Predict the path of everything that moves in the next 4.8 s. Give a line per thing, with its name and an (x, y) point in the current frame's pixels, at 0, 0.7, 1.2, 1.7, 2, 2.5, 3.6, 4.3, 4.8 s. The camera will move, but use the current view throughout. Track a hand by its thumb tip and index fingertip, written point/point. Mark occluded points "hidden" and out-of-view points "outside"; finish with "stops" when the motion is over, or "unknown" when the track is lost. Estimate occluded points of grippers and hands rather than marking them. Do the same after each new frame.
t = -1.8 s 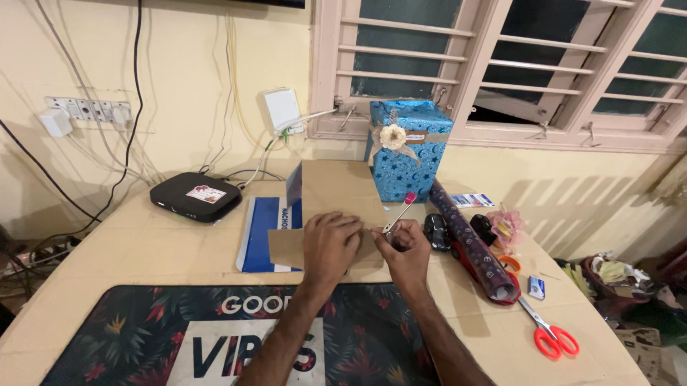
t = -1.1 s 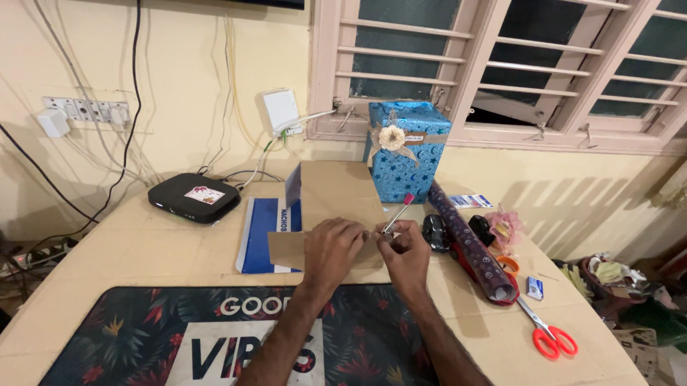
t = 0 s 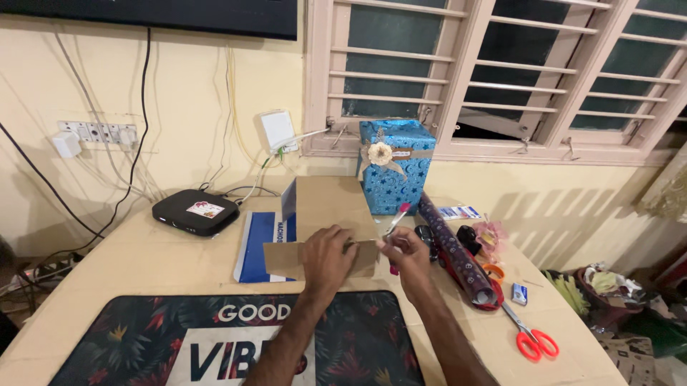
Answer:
slim pen-like cutter with pink ends: (393, 231) (382, 231) (382, 236) (384, 244) (392, 245) (427, 243) (373, 229) (362, 228) (365, 234)
left hand: (356, 244)/(350, 236) (356, 245)/(357, 240) (364, 248)/(359, 237) (361, 248)/(357, 241) (362, 253)/(358, 239) (362, 243)/(359, 236) (340, 244)/(338, 237) (338, 249)/(336, 243) (340, 249)/(337, 239)
right hand: (381, 245)/(389, 236) (370, 241)/(380, 227) (371, 243)/(376, 233) (368, 248)/(378, 239) (378, 250)/(387, 241) (412, 251)/(420, 236) (361, 237)/(363, 226) (354, 239)/(355, 227) (357, 242)/(356, 231)

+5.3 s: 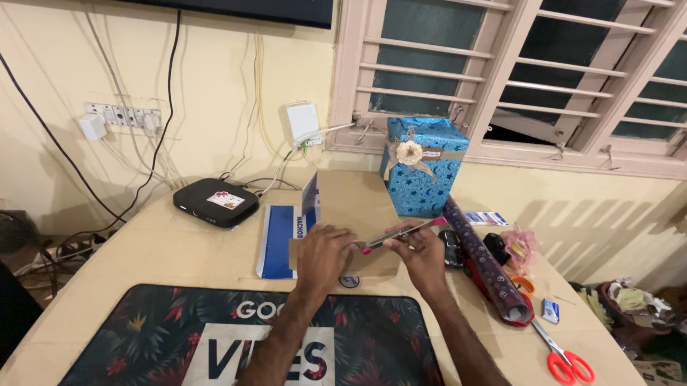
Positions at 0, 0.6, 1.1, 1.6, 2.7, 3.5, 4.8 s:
slim pen-like cutter with pink ends: (404, 234) (401, 237) (400, 237) (401, 239) (433, 238) (425, 242) (401, 243)
left hand: (353, 247)/(354, 238) (357, 246)/(355, 235) (367, 255)/(353, 246) (361, 245)/(357, 240) (368, 246)/(367, 237) (336, 255)/(325, 229) (355, 252)/(351, 243)
right hand: (388, 243)/(395, 228) (386, 246)/(395, 232) (384, 246)/(393, 232) (383, 243)/(391, 231) (419, 245)/(426, 233) (417, 244)/(420, 227) (397, 246)/(397, 233)

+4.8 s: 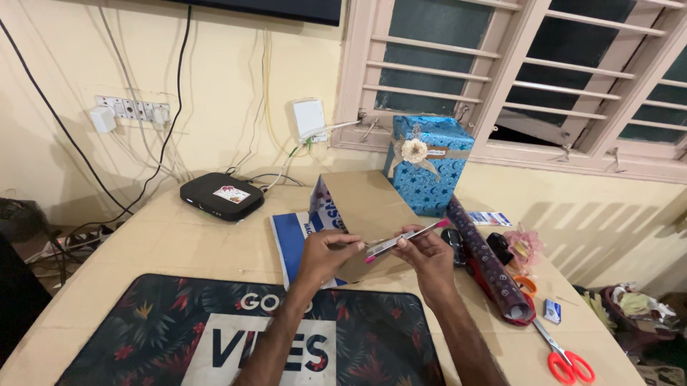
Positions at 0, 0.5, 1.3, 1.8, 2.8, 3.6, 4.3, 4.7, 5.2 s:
slim pen-like cutter with pink ends: (407, 239) (403, 237) (430, 233) (411, 232) (409, 233) (408, 230) (409, 234) (423, 257) (413, 306)
left hand: (361, 247)/(357, 238) (359, 245)/(362, 239) (364, 244)/(361, 239) (365, 246)/(368, 240) (368, 244)/(366, 239) (375, 255)/(369, 241) (377, 256)/(366, 226) (365, 246)/(363, 234) (365, 247)/(361, 233)
right hand: (402, 242)/(403, 229) (396, 244)/(398, 229) (426, 235)/(428, 224) (403, 236)/(408, 224) (409, 233)/(410, 228) (403, 232)/(406, 226) (407, 236)/(407, 230) (423, 255)/(418, 250) (408, 296)/(417, 295)

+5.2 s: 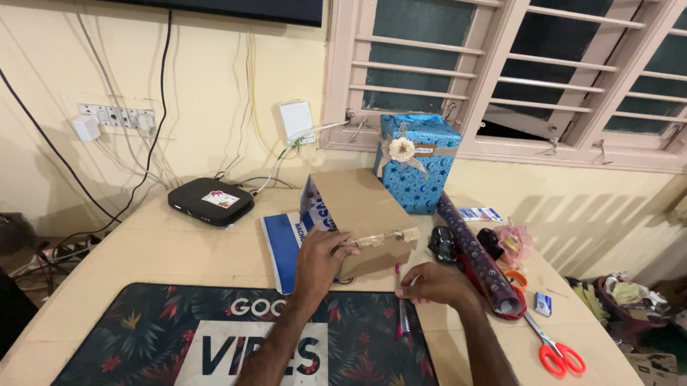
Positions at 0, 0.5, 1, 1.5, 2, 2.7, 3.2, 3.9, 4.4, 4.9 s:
brown cardboard box with blue and white Nachos print: (341, 227) (343, 227) (339, 226) (330, 239) (330, 246) (324, 256) (332, 255) (307, 258) (290, 259) (294, 261)
slim pen-like cutter with pink ends: (403, 303) (418, 285) stops
left hand: (354, 246)/(349, 232) (306, 254)/(289, 216) (280, 256)/(271, 241) (274, 260)/(264, 274) (285, 245)/(289, 215) (243, 243)/(229, 232) (282, 241)/(279, 225) (326, 249)/(341, 223) (349, 242)/(357, 227) (354, 236)/(359, 221)
right hand: (398, 293)/(407, 292) (404, 248)/(423, 229) (366, 262)/(375, 231) (393, 257)/(393, 240) (397, 255)/(394, 244) (381, 269)/(395, 229) (409, 252)/(424, 207) (372, 270)/(376, 244) (358, 283)/(362, 252) (340, 293)/(355, 253)

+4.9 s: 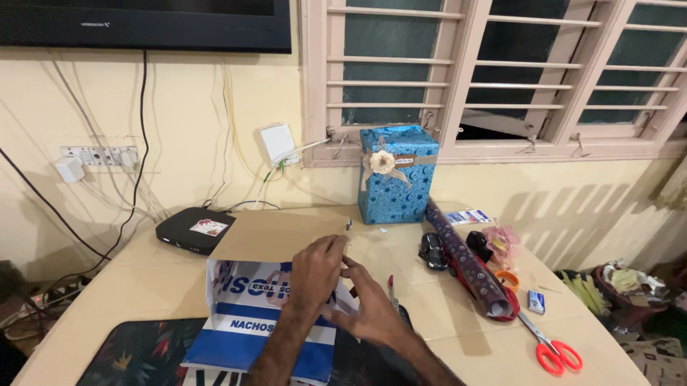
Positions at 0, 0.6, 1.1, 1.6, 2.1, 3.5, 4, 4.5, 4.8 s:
brown cardboard box with blue and white Nachos print: (279, 284) (275, 280) (272, 280) (273, 280) (266, 279) (281, 250) stops
left hand: (337, 253)/(341, 238) (338, 255)/(337, 247) (356, 270)/(338, 236) (339, 270)/(337, 239) (327, 273)/(331, 262) (337, 255)/(333, 244) stops
right hand: (327, 312)/(340, 270) (349, 232)/(357, 215) (345, 230)/(346, 220) (353, 232)/(351, 224) (352, 239)/(354, 229) (358, 257)/(358, 252) (351, 255)/(358, 257) (350, 254)/(358, 259) (388, 264)/(410, 223)

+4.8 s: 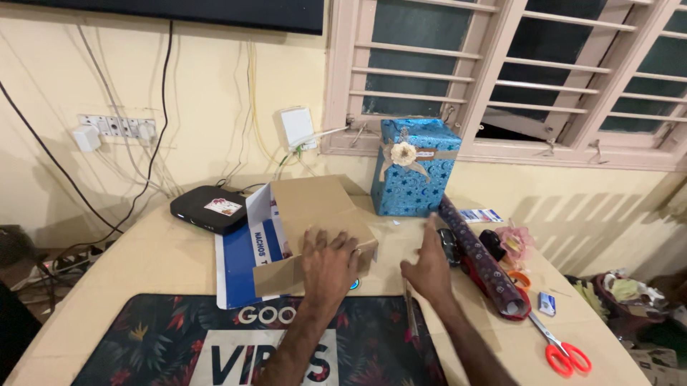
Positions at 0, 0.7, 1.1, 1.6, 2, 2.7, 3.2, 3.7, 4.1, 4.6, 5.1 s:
slim pen-like cutter with pink ends: (409, 307) (409, 307) (409, 307) (409, 307) (400, 310) (395, 285) (363, 302) (367, 306) (363, 309) (381, 303) (374, 308)
left hand: (356, 253)/(353, 240) (356, 251)/(352, 241) (361, 265)/(378, 235) (363, 255)/(369, 255) (353, 270)/(368, 258) (361, 271)/(361, 246) (349, 278)/(356, 256) (358, 265)/(367, 255) (356, 269)/(352, 270) stops
right hand: (405, 261)/(430, 222) (382, 283)/(372, 261) (374, 280)/(371, 261) (388, 277)/(376, 264) (404, 314)/(386, 300) (390, 284)/(393, 272) (358, 286)/(361, 268) (363, 282)/(358, 273) (359, 284)/(353, 277) (372, 285)/(368, 272) (363, 284)/(358, 272)

